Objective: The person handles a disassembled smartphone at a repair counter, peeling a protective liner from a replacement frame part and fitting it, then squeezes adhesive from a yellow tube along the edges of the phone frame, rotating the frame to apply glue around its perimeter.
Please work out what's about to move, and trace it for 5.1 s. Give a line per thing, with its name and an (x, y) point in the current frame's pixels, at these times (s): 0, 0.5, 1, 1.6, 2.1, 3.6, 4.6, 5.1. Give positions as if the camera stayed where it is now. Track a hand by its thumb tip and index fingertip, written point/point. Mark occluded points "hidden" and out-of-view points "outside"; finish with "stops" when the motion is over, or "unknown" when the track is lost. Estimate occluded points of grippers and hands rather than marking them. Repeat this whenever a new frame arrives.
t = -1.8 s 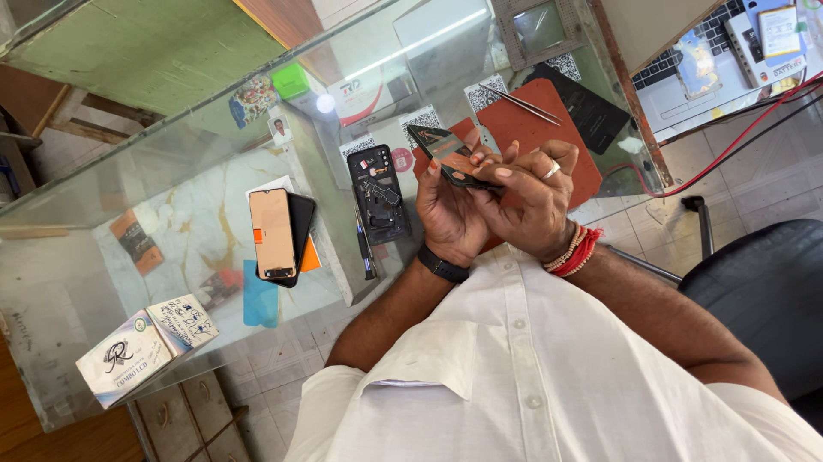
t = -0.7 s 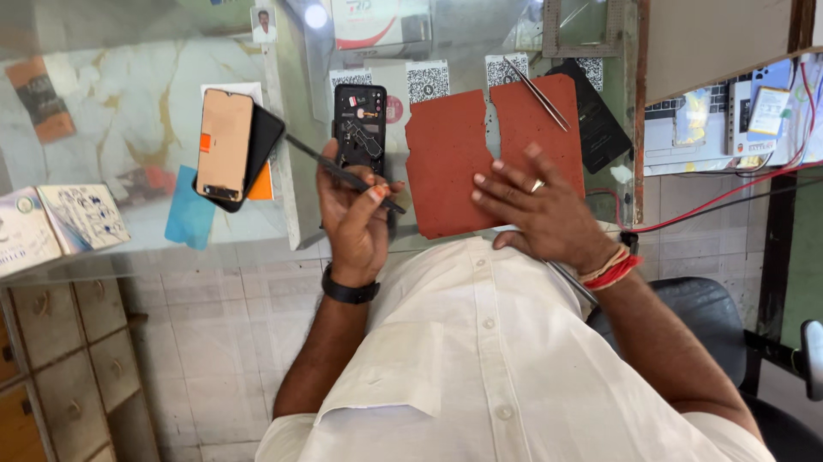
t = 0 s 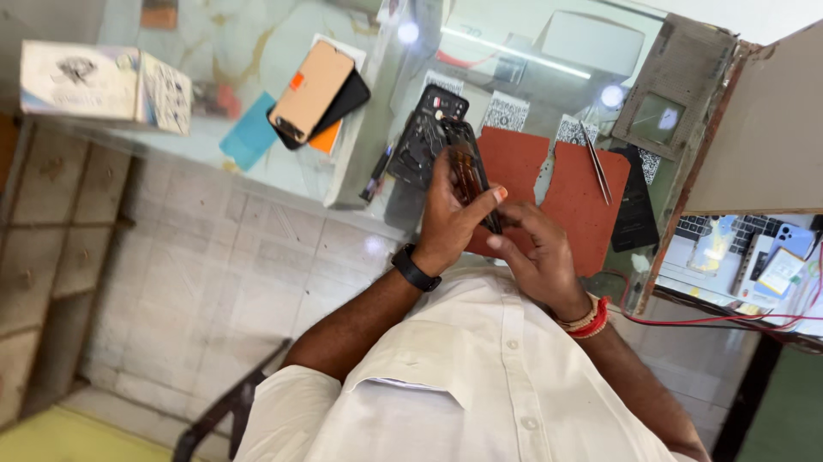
black phone mid-frame: (471, 173) (499, 201) (498, 213) (492, 201) (507, 206) (520, 210) (495, 186) (438, 167)
copper-backed display panel with black rectangle: (480, 173) (515, 209) (513, 222) (511, 209) (526, 216) (536, 216) (559, 218) (578, 218)
left hand: (498, 193)/(471, 146) (499, 243)/(509, 167) (495, 255)/(515, 173) (488, 247)/(508, 167) (504, 247)/(508, 176) (511, 248)/(529, 176) (492, 224)/(510, 150) (417, 190)/(482, 136)
right hand: (494, 239)/(497, 209) (476, 260)/(498, 200) (473, 263)/(499, 207) (472, 257)/(491, 211) (485, 260)/(490, 223) (495, 258)/(509, 221) (539, 259)/(537, 219) (596, 263)/(561, 215)

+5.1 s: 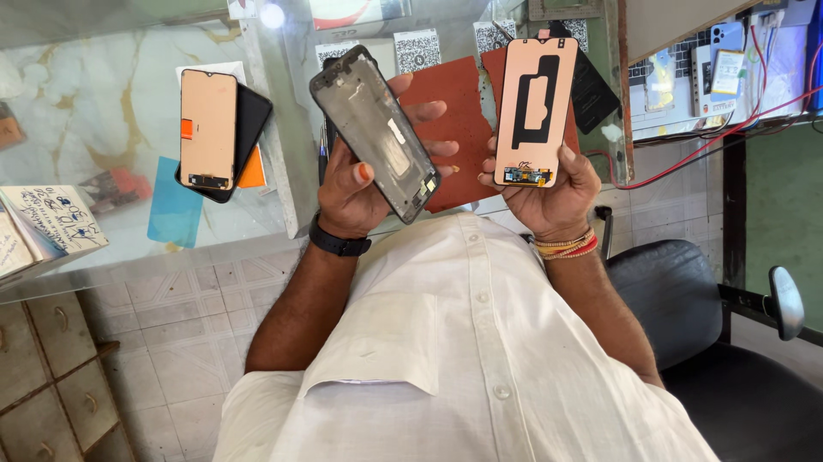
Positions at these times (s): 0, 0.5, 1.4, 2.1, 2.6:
black phone mid-frame: (375, 132) (345, 129) (372, 157) (351, 169) (406, 140)
copper-backed display panel with black rectangle: (535, 112) (505, 119) (504, 136) (536, 92) (524, 104)
left hand: (368, 168)/(402, 76) (310, 145)/(373, 75) (351, 172)/(376, 120) (323, 185)/(352, 139) (401, 146)/(405, 127)
right hand: (572, 146)/(517, 117) (521, 144)/(500, 126) (524, 138)/(518, 131) (551, 96)/(550, 88) (526, 137)/(549, 118)

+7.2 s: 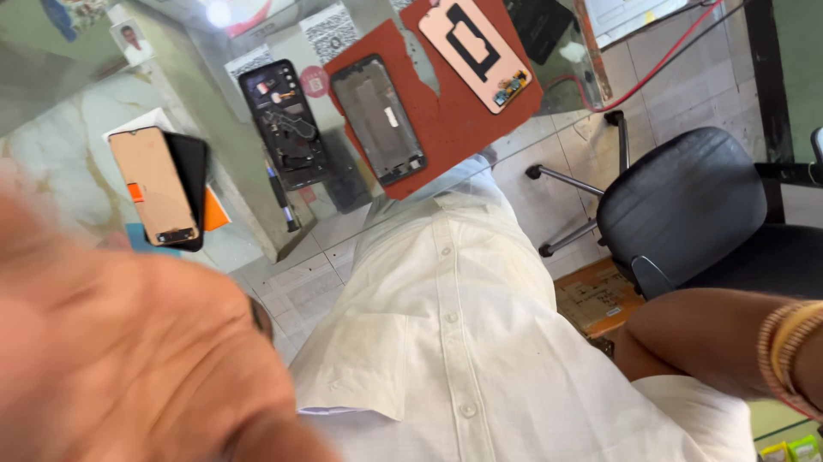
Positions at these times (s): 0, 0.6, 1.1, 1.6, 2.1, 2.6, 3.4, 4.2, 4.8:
yellow glue tube: hidden hidden hidden hidden outside outside (810, 56) (546, 201) (438, 153)
left hand: outside/(195, 328) (649, 252)/(642, 201) (670, 171)/(641, 153) (755, 116)/(709, 97) (696, 55)/(642, 44) (678, 81)/(634, 72) (637, 156)/(624, 159) (514, 189)/(497, 174) (440, 161)/(429, 146)

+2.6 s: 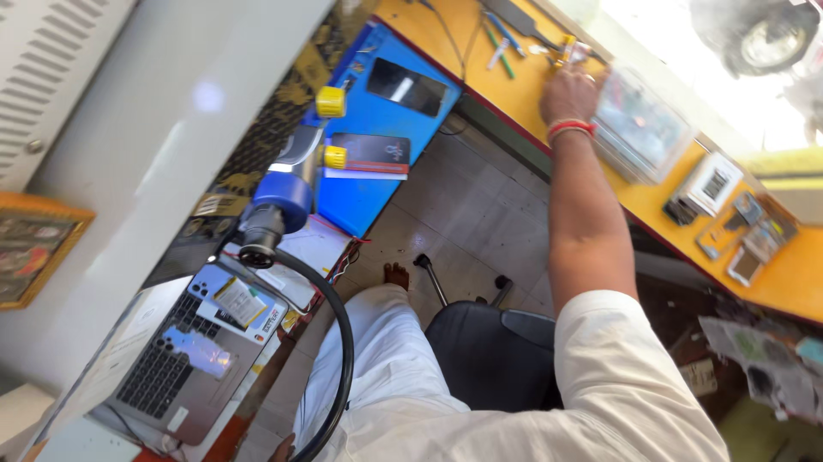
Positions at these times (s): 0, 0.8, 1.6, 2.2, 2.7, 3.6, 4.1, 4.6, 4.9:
yellow glue tube: (567, 54) outside outside outside outside outside outside outside outside
left hand: (320, 410)/(299, 394) outside outside outside outside outside outside outside outside
right hand: (556, 61)/(588, 25) outside outside outside outside outside outside outside outside

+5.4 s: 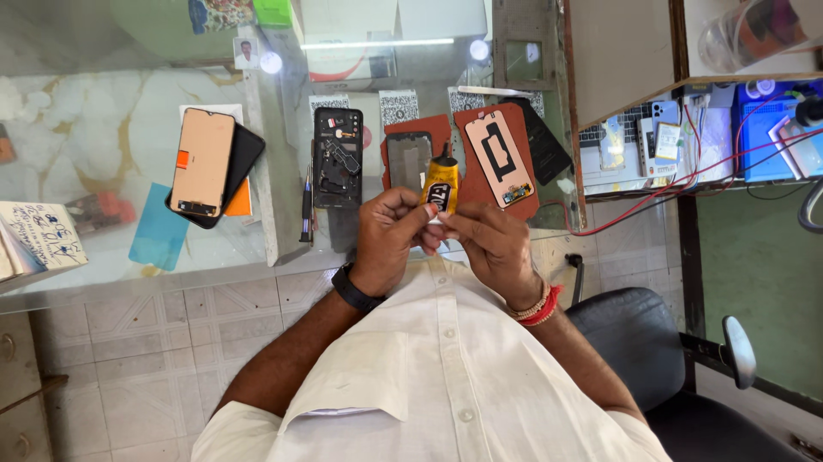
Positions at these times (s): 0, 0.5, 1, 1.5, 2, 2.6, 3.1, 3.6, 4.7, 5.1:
yellow glue tube: (440, 187) (461, 194) (490, 195) (477, 208) (475, 219) (466, 224) (463, 212) (456, 214) (467, 208) (504, 176)
left hand: (430, 207)/(432, 212) (456, 216)/(458, 215) (466, 215)/(457, 211) (444, 210)/(445, 201) (432, 215)/(434, 206) (423, 218)/(422, 215) (420, 215)/(418, 213) (413, 212)/(408, 215) (374, 205)/(376, 202) (303, 234)/(296, 222)
right hand: (454, 229)/(448, 217) (472, 211)/(479, 202) (501, 201)/(488, 190) (481, 215)/(478, 200) (485, 219)/(489, 213) (484, 219)/(482, 216) (475, 214)/(474, 203) (467, 218)/(463, 206) (475, 213)/(471, 203) (512, 180)/(506, 170)

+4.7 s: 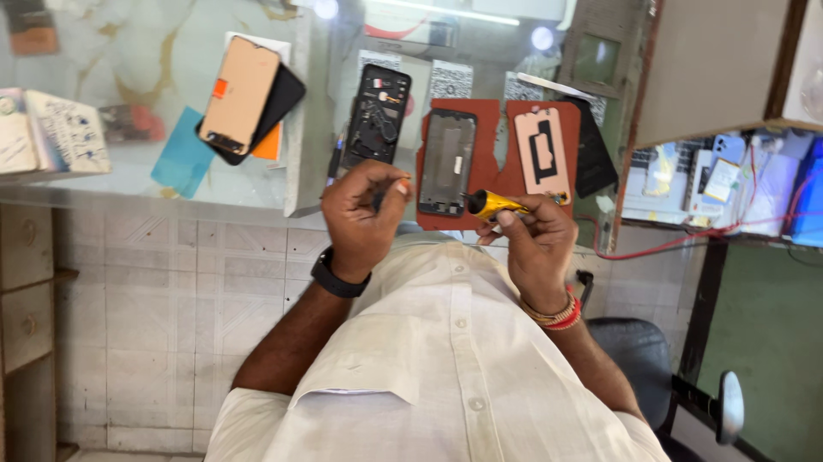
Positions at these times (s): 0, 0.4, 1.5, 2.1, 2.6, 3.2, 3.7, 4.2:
yellow glue tube: (496, 205) (544, 182) (495, 175) (513, 199) (456, 186) (461, 208) (501, 194) (581, 200)
left hand: (402, 181)/(404, 178) (323, 194)/(319, 180) (488, 205)/(490, 190) (512, 215)/(509, 216) (460, 211)/(458, 211) (450, 223)/(463, 226) (487, 212)/(502, 201) (461, 172)/(464, 168)
right hand: (503, 212)/(501, 201) (552, 187)/(548, 175) (508, 181)/(504, 159) (524, 208)/(517, 201) (464, 222)/(473, 208) (457, 230)/(465, 227) (496, 210)/(516, 202) (578, 210)/(575, 190)

